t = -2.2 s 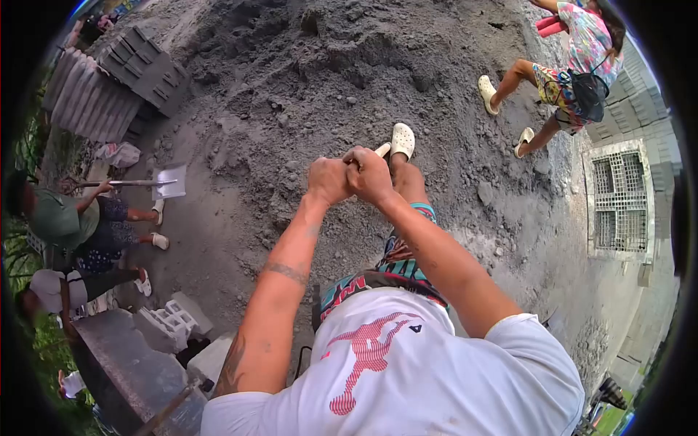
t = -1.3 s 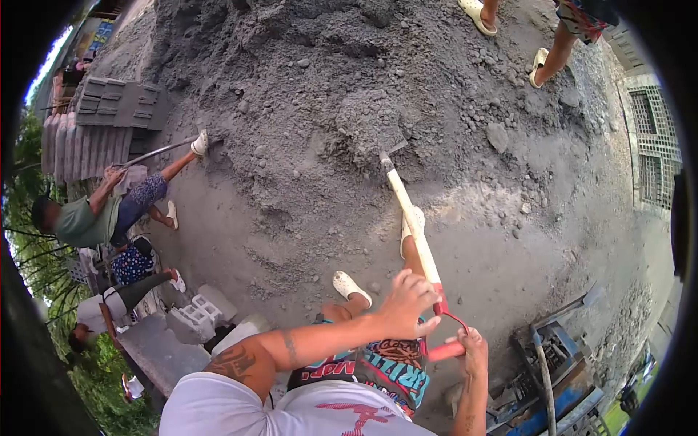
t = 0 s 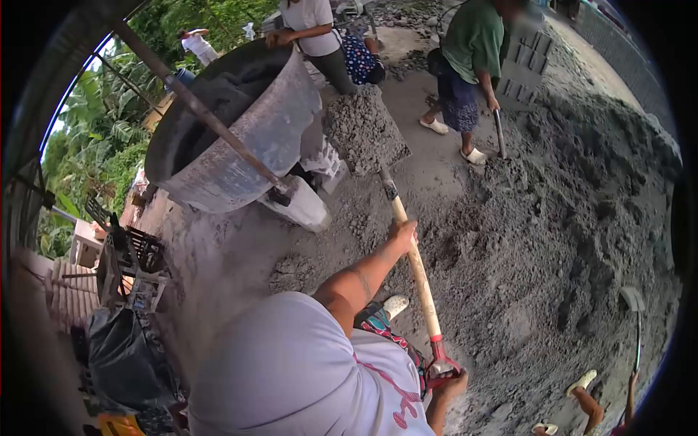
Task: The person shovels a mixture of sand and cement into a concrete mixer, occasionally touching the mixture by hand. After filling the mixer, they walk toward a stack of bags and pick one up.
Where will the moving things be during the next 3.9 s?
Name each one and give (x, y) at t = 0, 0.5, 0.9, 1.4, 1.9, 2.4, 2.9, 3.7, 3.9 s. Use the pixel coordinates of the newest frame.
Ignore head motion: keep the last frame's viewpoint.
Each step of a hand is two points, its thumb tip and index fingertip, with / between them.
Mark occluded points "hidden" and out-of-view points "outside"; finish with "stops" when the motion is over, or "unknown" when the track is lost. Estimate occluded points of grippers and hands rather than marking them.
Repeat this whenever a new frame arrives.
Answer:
wooden shovel with red handle: (407, 234) (259, 148) (379, 314) (446, 414) (487, 350) (548, 310) (494, 348) (473, 392) (474, 396)
left hand: (416, 221)/(413, 225) (264, 124)/(274, 130) (394, 281)/(389, 288) (449, 404)/(447, 404) (451, 360)/(457, 355) (533, 302)/(532, 298) (434, 376)/(442, 376) (473, 386)/(469, 386) (475, 393)/(472, 393)
right hand: (466, 370)/(457, 372) (310, 228)/(321, 226) (417, 432)/(419, 427) outside (471, 361)/(469, 360) (543, 296)/(545, 292) (444, 380)/(445, 377) outside outside

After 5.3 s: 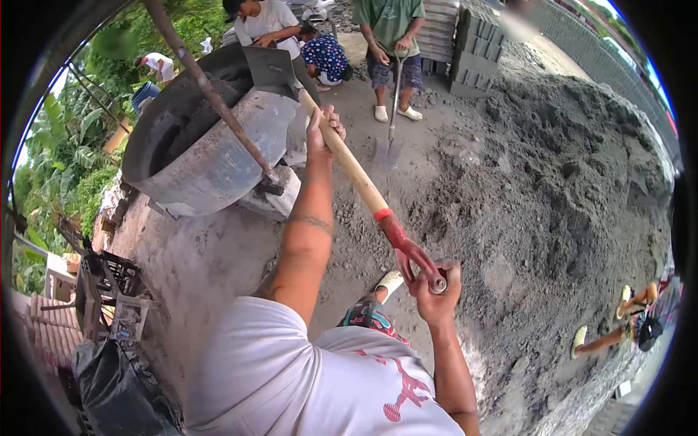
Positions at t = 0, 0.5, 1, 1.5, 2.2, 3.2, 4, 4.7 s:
wooden shovel with red handle: (333, 136) (454, 341) (488, 258) (507, 203) (484, 304) (453, 263) (354, 147) (501, 348)
left hand: (315, 108)/(333, 107) (451, 330)/(448, 331) (456, 286)/(468, 278) (483, 208)/(482, 202) (471, 327)/(466, 315) (458, 264)/(455, 266) (362, 140)/(362, 146) (492, 345)/(489, 347)
right hand: (415, 277)/(431, 264) outside (489, 277)/(483, 291) (489, 193)/(489, 187) (470, 374)/(462, 371) (499, 362)/(492, 365) (450, 236)/(441, 235) (492, 409)/(486, 419)

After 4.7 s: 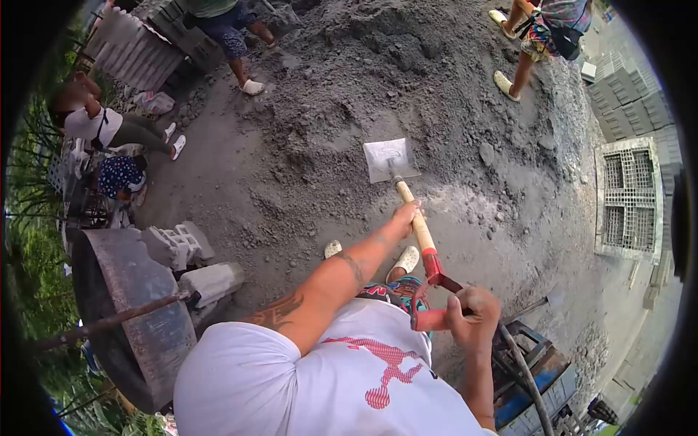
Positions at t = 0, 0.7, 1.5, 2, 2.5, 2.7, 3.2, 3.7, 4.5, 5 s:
wooden shovel with red handle: (414, 213) (428, 169) (403, 149) (391, 166) (389, 173) (392, 193) (415, 287) (252, 244) (202, 265) (342, 243)
left hand: (420, 202)/(421, 206) (438, 215)/(438, 206) (419, 216)/(414, 207) (387, 163)/(384, 173) (390, 169)/(389, 170) (395, 186)/(395, 187) (421, 275)/(419, 278) (249, 231)/(251, 234) (204, 243)/(207, 247) (359, 225)/(361, 227)
right hand: (449, 299)/(457, 311) (444, 210)/(451, 222) (426, 195)/(432, 190) (443, 230)/(434, 230) (452, 254)/(442, 256) (458, 293)/(447, 296) (495, 382)/(483, 385) (410, 264)/(403, 275) (312, 278)/(308, 284) (388, 327)/(402, 337)

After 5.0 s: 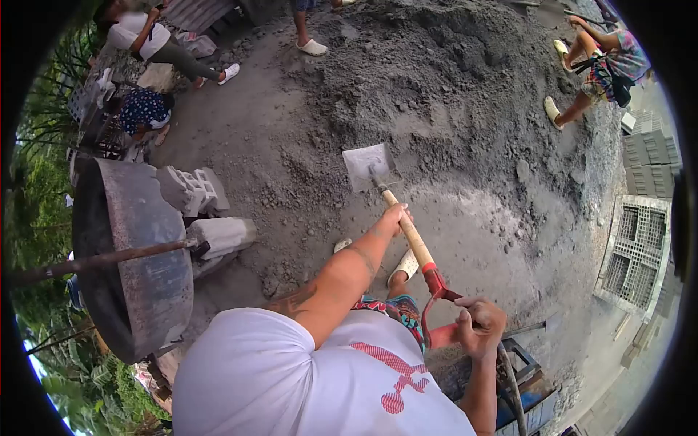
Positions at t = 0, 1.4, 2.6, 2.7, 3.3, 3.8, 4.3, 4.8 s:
wooden shovel with red handle: (401, 218) (426, 169) (418, 175) (412, 177) (369, 120) (403, 149) (447, 279) (223, 209)
left hand: (407, 205)/(409, 208) (443, 243)/(437, 230) (416, 186)/(410, 195) (412, 174)/(411, 184) (365, 121)/(366, 120) (400, 144)/(401, 147) (452, 276)/(449, 278) (224, 190)/(226, 194)
right hand: (461, 311)/(468, 323) (445, 219)/(443, 228) (472, 245)/(461, 245) (471, 249)/(461, 249) (427, 184)/(420, 186) (480, 246)/(470, 250) (518, 374)/(506, 379) (396, 245)/(385, 254)

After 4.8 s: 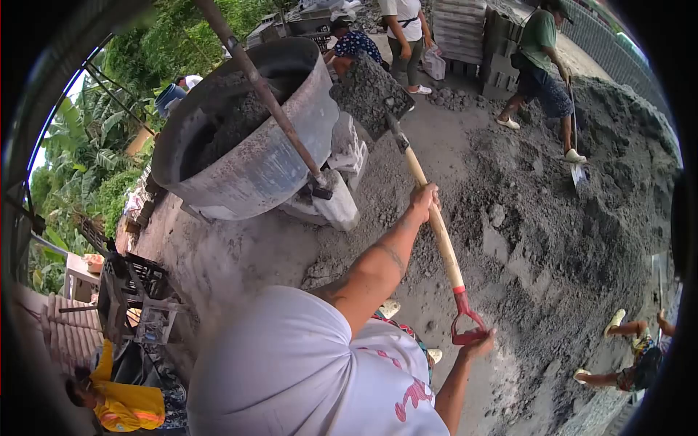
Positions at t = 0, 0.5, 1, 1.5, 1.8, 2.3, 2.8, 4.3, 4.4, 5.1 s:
wooden shovel with red handle: (425, 196) (351, 148) (450, 333) (519, 343) (533, 334) (573, 304) (550, 325) (518, 306) (517, 307) (512, 341)
left hand: (437, 186)/(434, 190) (354, 123)/(355, 134) (450, 328)/(446, 330) (500, 356)/(500, 347) (501, 382)/(504, 375) (567, 330)/(568, 325) (522, 357)/(529, 352) (518, 305)/(517, 306) (514, 306)/(514, 306) (513, 335)/(511, 335)
right hand: (497, 330)/(483, 331) (426, 261)/(420, 273) (442, 429)/(432, 426) (502, 391)/(497, 390) (520, 378)/(519, 380) (582, 322)/(582, 315) (539, 354)/(540, 350) (523, 386)/(517, 383) (524, 387)/(518, 383) outside

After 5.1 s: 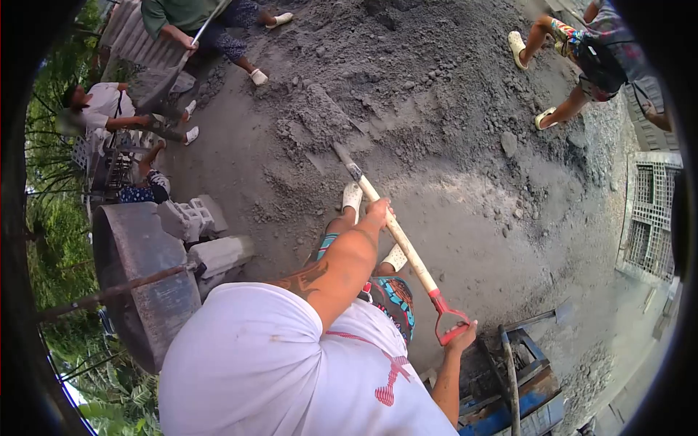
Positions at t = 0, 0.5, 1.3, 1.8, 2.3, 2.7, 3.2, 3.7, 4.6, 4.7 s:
wooden shovel with red handle: (384, 213) (360, 284) (129, 294) (210, 254) (390, 321) (310, 223) (253, 218) (123, 276) (346, 315) (328, 292)
left hand: (389, 199)/(388, 202) (364, 271)/(365, 274) (124, 278)/(128, 275) (206, 231)/(211, 238) (401, 317)/(400, 320) (318, 219)/(319, 220) (251, 208)/(252, 211) (120, 262)/(128, 258) (357, 314)/(358, 316) (336, 292)/(337, 294)
right hand: (476, 321)/(462, 325) (459, 383)/(445, 388) (178, 317)/(188, 311) (312, 287)/(304, 295) (430, 395)/(417, 396) (345, 281)/(338, 283) (325, 272)/(317, 277) (178, 289)/(186, 289) (375, 385)/(366, 383) (359, 361)/(351, 359)

